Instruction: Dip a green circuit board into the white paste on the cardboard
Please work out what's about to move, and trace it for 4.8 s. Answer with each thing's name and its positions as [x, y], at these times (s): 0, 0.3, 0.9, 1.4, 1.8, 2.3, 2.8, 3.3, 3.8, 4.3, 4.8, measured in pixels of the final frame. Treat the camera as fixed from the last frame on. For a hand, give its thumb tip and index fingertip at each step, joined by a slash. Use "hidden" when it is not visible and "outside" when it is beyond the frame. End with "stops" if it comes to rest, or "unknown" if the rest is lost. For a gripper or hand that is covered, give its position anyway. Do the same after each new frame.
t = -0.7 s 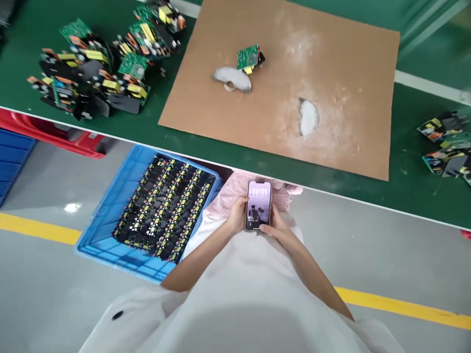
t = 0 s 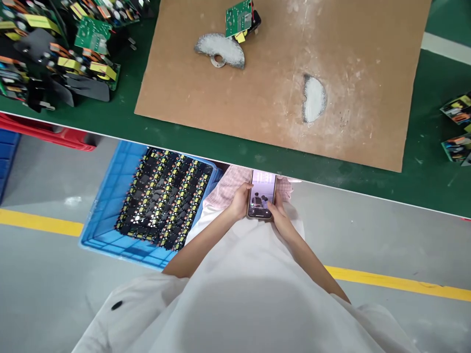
left hand: [253, 186]/[264, 184] [250, 182]/[263, 180] [248, 180]/[260, 180] [247, 180]/[258, 181] [247, 180]/[258, 180] [247, 180]/[255, 180] [247, 179]/[255, 179] [247, 180]/[256, 179] [247, 179]/[257, 178] [247, 179]/[255, 180] [247, 179]/[254, 182]
right hand: [266, 202]/[269, 187] [274, 194]/[277, 180] [269, 192]/[275, 176] [266, 206]/[277, 182] [261, 203]/[273, 182] [262, 207]/[272, 182] [263, 209]/[272, 182] [262, 207]/[272, 182] [263, 207]/[272, 183] [267, 204]/[272, 183] [267, 208]/[272, 183]

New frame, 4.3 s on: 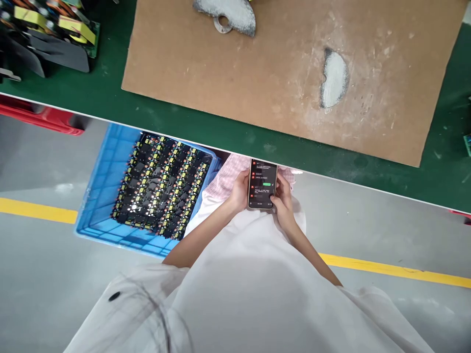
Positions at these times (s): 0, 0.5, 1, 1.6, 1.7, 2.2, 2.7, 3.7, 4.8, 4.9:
right hand: [271, 196]/[277, 174] [270, 201]/[277, 174] [271, 196]/[277, 174] [265, 195]/[277, 173] [261, 195]/[277, 173] [270, 194]/[276, 174] [274, 192]/[275, 174] stops

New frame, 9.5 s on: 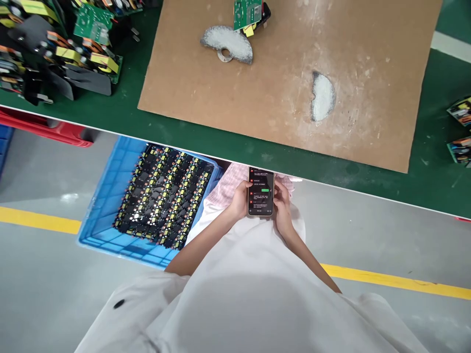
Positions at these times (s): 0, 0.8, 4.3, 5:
green circuit board: [250, 15] [250, 15] [250, 15] [261, 13]
left hand: [252, 184]/[264, 182] [249, 180]/[259, 183] [223, 142]/[236, 139] [216, 135]/[227, 127]
right hand: [274, 199]/[274, 182] [260, 179]/[262, 168] [287, 167]/[271, 149] [246, 37]/outside

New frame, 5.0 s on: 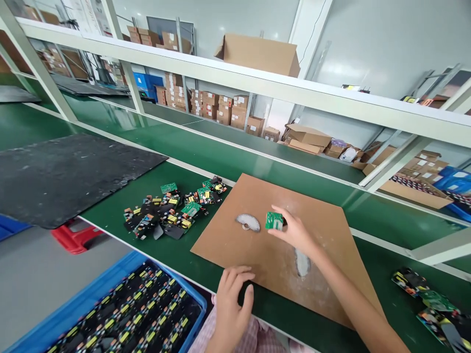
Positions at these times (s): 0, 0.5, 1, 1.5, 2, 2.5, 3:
green circuit board: [275, 222] [300, 277] [299, 287] [331, 287] [319, 245] [307, 246] [299, 237]
left hand: [249, 281]/[255, 276] [293, 278]/[291, 280] [288, 294]/[296, 290] [305, 302]/[312, 277] [316, 252]/[312, 248] [308, 243]/[305, 249] [307, 241]/[301, 240]
right hand: [269, 230]/[270, 208] [309, 293]/[300, 264] [314, 298]/[296, 284] [330, 282]/[328, 277] [317, 246]/[315, 235] [320, 252]/[312, 241] [318, 264]/[311, 261]

